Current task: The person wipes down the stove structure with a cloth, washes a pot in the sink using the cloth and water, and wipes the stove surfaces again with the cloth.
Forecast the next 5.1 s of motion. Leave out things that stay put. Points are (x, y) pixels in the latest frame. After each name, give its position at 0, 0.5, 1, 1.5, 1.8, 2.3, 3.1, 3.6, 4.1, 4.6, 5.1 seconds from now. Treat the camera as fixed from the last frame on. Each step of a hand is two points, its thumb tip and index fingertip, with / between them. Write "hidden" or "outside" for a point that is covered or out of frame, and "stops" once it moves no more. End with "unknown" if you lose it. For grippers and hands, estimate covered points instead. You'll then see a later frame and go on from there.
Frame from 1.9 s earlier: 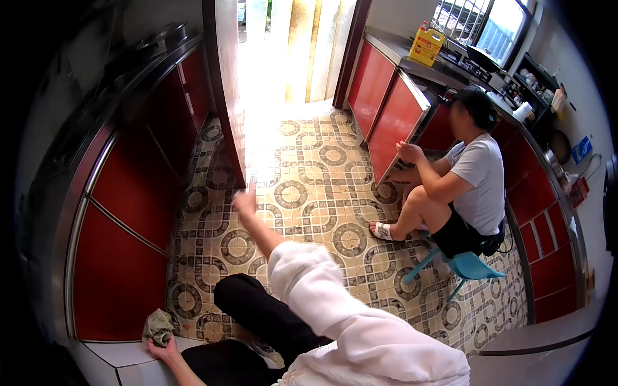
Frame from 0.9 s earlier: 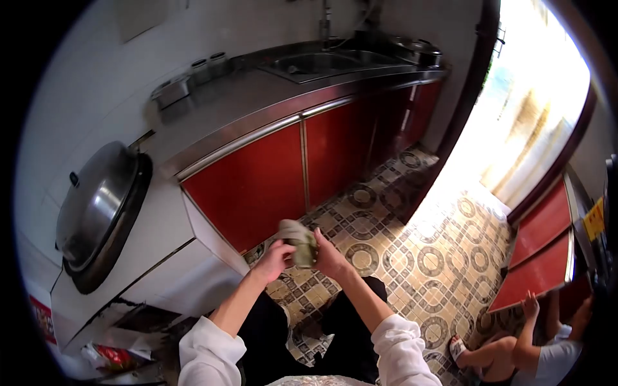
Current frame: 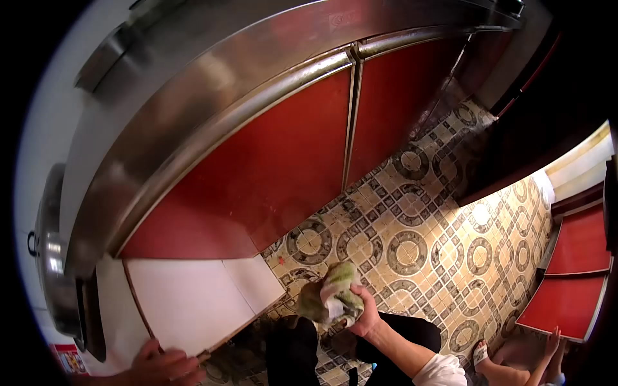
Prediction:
green and white cloth: (331, 294) (361, 286) (550, 330) hidden hidden outside outside outside outside outside outside
left hand: outside/(199, 374) outside/(201, 377) outside/(421, 375) unknown
right hand: (354, 283)/(333, 283) (373, 296)/(360, 290) (553, 368)/(540, 330) unknown

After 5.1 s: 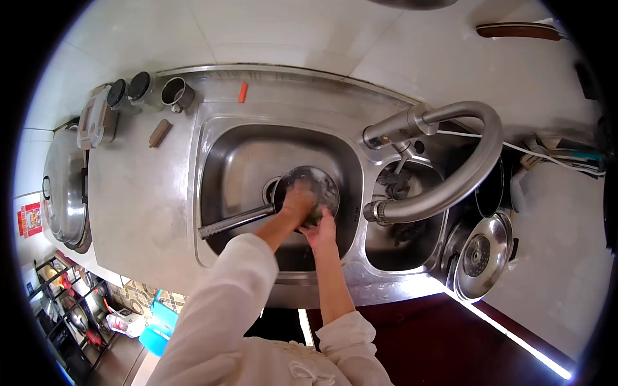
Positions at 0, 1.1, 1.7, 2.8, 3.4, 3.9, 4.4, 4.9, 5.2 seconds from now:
green and white cloth: (315, 210) (317, 209) (323, 202) (322, 211) (318, 205) (325, 204) (330, 214) (320, 201) (314, 205)
left hand: (311, 208)/(313, 192) (302, 216)/(307, 197) (336, 231)/(334, 215) (322, 215)/(325, 209) (303, 197)/(306, 183) (303, 216)/(310, 192) (324, 228)/(339, 215) (326, 187)/(319, 174) (316, 177)/(336, 183)
right hand: (325, 205)/(321, 205) (316, 212)/(331, 209) (318, 204)/(320, 199) (330, 195)/(315, 190) (336, 201)/(336, 200) (321, 214)/(334, 203) (337, 194)/(321, 190) (330, 194)/(309, 192) (324, 204)/(302, 202)

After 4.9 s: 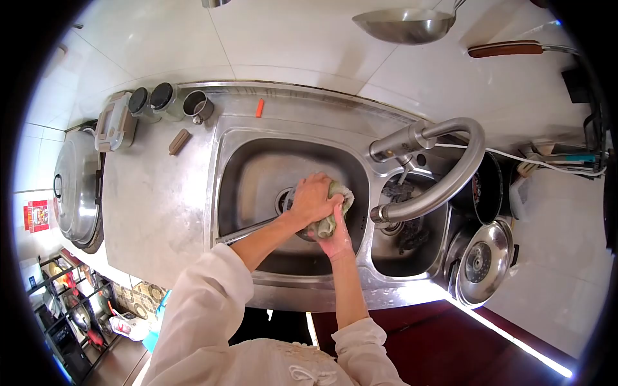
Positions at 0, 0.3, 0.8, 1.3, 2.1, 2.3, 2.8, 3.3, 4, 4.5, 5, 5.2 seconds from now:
green and white cloth: (331, 209) (326, 212) (324, 214) (328, 221) (318, 227) (320, 228) (340, 236) (403, 221) (417, 173) (416, 172) (399, 203) (393, 236)
left hand: (337, 196)/(330, 185) (328, 187)/(346, 193) (342, 202)/(344, 198) (333, 191)/(341, 189) (343, 201)/(346, 200) (336, 202)/(338, 200) (285, 239)/(277, 235) (252, 236)/(259, 217) (271, 249)/(269, 242) (278, 245)/(273, 235) (278, 245)/(272, 226) (272, 251)/(267, 230)
right hand: (340, 203)/(321, 201) (335, 211)/(315, 209) (311, 212)/(313, 213) (317, 224)/(312, 222) (303, 218)/(305, 219) (308, 215)/(310, 213) (324, 242)/(331, 239) (384, 216)/(389, 216) (399, 182)/(411, 178) (398, 181)/(406, 176) (388, 197)/(392, 198) (387, 230)/(381, 232)

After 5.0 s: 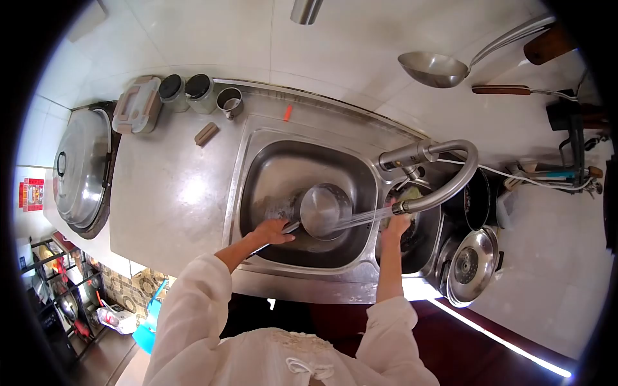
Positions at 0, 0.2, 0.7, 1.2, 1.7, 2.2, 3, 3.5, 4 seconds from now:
green and white cloth: (403, 207) (396, 234) (373, 275) (273, 285) (136, 344) (103, 368) (89, 328) (79, 319) (77, 316)
left hand: (293, 239)/(286, 222) (288, 244)/(283, 225) (291, 245)/(288, 230) (257, 297)/(259, 285) (121, 367)/(122, 355) (100, 370)/(99, 362) (84, 333)/(87, 331) (72, 329)/(75, 326) (72, 325)/(72, 323)
right hand: (394, 201)/(396, 202) (392, 228)/(386, 230) (384, 276)/(371, 269) (311, 275)/(299, 263) (144, 315)/(138, 308) (89, 342)/(91, 334) (87, 322)/(91, 320) (81, 311)/(82, 306) (76, 303)/(78, 303)

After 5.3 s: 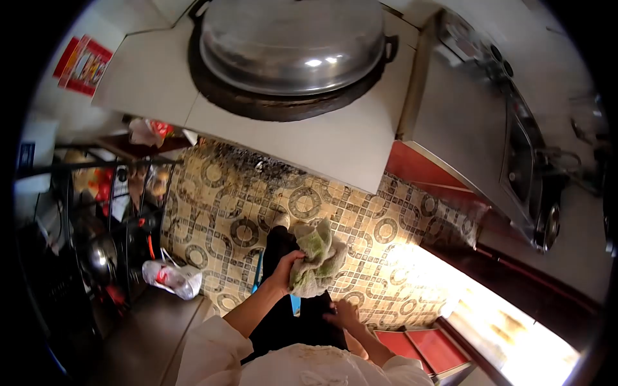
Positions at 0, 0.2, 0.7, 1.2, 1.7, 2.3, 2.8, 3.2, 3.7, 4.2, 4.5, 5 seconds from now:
green and white cloth: (317, 257) (318, 257) (336, 232) (350, 141) (339, 201) (356, 214) (381, 221) (367, 170) (367, 175) (377, 182) (367, 194) (361, 162)
left hand: (302, 252)/(320, 255) (303, 247)/(322, 251) (314, 227)/(332, 225) (350, 160)/(350, 135) (368, 223)/(373, 217) (352, 224)/(360, 216) (354, 205)/(366, 188) (350, 183)/(367, 169) (356, 188)/(366, 166) (351, 184)/(366, 169) (351, 183)/(367, 170) (339, 177)/(346, 154)
right hand: (328, 314)/(334, 306) (324, 333)/(327, 329) (342, 314)/(343, 311) (287, 304)/(283, 300) (337, 227)/(334, 226) (368, 226)/(358, 218) (390, 225)/(379, 206) (376, 171)/(372, 156) (371, 177)/(364, 161) (377, 180)/(375, 178) (382, 186)/(378, 186) (356, 164)/(356, 157)

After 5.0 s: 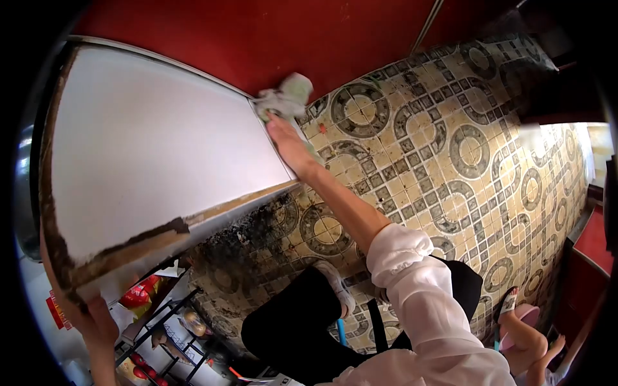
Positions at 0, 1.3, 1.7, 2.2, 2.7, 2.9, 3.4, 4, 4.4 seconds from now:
green and white cloth: (285, 108) (224, 342) (105, 331) (105, 332) (106, 328) (121, 291) (163, 268) (186, 253) (182, 267)
left hand: (87, 296)/(50, 239) (194, 326)/(198, 299) (103, 346)/(100, 325) (94, 334)/(97, 330) (95, 326)/(99, 322) (131, 298)/(105, 296) (172, 264)/(159, 254) (195, 263)/(180, 238) (174, 256)/(164, 263)
right hand: (270, 124)/(269, 113) (191, 347)/(205, 316) unknown

